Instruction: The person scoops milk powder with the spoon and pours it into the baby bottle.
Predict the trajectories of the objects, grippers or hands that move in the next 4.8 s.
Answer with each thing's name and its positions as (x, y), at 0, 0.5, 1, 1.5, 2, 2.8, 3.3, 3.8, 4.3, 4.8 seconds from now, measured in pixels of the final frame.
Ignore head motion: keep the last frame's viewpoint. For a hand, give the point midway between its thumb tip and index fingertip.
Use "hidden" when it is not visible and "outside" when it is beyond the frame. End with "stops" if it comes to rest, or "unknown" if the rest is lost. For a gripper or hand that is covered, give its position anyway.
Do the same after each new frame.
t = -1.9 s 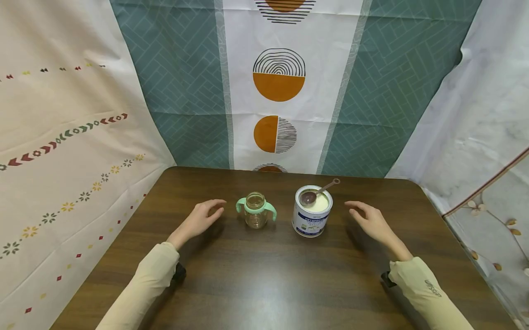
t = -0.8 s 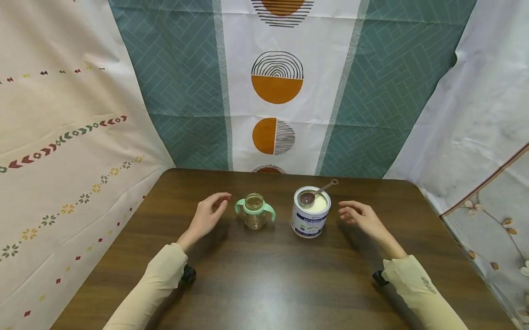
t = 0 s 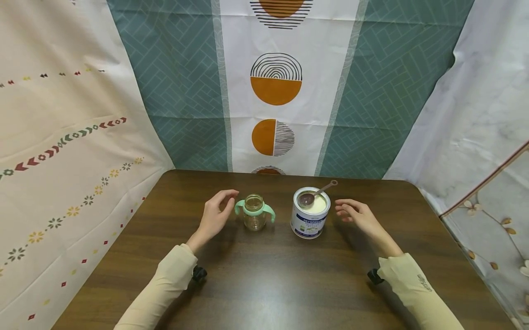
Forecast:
left hand: (233, 196) (242, 197) (251, 198) (263, 201) (275, 207) (288, 211) (292, 209) (296, 206) (299, 204) (302, 201)
right hand: (338, 204) (338, 202) (337, 200) (334, 196) (332, 192) (328, 188) (327, 185) (328, 181) (329, 180) (325, 188)

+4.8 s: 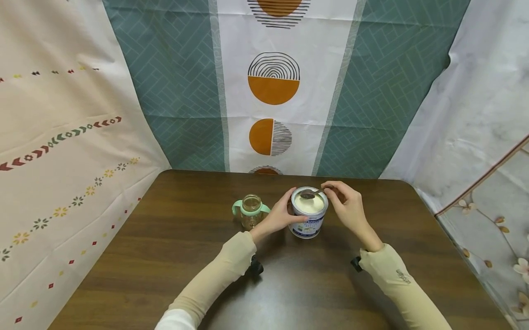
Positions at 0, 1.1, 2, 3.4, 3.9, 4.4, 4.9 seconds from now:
right hand: (323, 188) (331, 186) (336, 189) stops

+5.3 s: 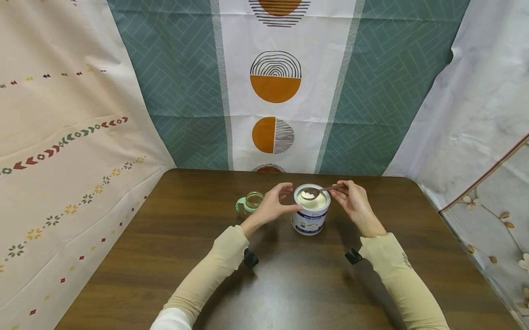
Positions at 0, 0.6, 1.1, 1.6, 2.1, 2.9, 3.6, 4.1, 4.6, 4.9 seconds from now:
brown translucent measuring spoon: (322, 190) (317, 187) (314, 186) (310, 186) (306, 186) (301, 184) (295, 185) (287, 185) (279, 185) (276, 186)
left hand: (295, 196) (292, 193) (286, 188) (280, 188) (273, 186) (266, 187) (262, 190) (261, 192) (260, 197) (261, 198)
right hand: (338, 182) (334, 179) (331, 179) (329, 178) (325, 179) (320, 177) (313, 177) (305, 177) (296, 177) (293, 177)

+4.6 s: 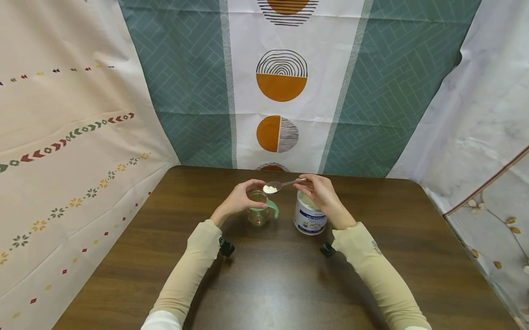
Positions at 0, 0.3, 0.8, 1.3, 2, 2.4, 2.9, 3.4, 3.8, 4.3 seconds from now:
brown translucent measuring spoon: (283, 184) (280, 184) (271, 187) (267, 190) (264, 194) (269, 191) (272, 187) (275, 185) (283, 184) (292, 180)
left hand: (263, 196) (264, 197) (264, 197) (265, 198) (265, 198) (266, 197) (267, 195) (267, 194) (269, 191) (274, 190)
right hand: (300, 176) (297, 176) (287, 177) (273, 186) (269, 198) (278, 186) (287, 177) (293, 176) (301, 175) (311, 172)

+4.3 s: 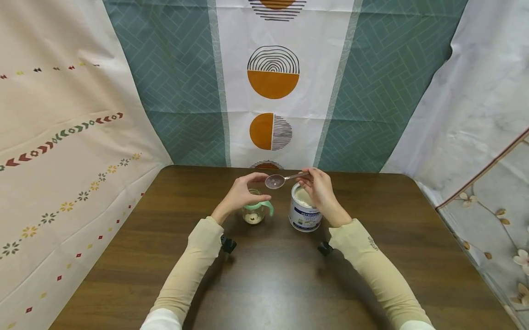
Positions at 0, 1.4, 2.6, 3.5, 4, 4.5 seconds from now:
brown translucent measuring spoon: (286, 179) (315, 178) (316, 187) (312, 192) (318, 191) (322, 190)
left hand: (267, 188) (280, 187) (293, 195) (299, 197) stops
right hand: (304, 170) (334, 167) (320, 178) (319, 181) (334, 181) (338, 183)

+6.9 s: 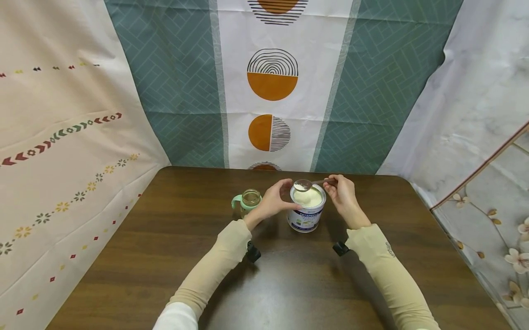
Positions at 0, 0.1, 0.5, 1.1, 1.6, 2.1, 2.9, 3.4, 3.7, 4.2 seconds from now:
brown translucent measuring spoon: (314, 182) (315, 182) (313, 182) (309, 183) (304, 183) (298, 183) (286, 184) (277, 186) (271, 186) (264, 188)
left hand: (294, 194) (293, 192) (290, 190) (285, 190) (281, 190) (274, 190) (261, 190) (259, 194) stops
right hand: (329, 176) (329, 176) (329, 175) (325, 175) (320, 174) (315, 174) (302, 175) (293, 176) (287, 174) (275, 178)

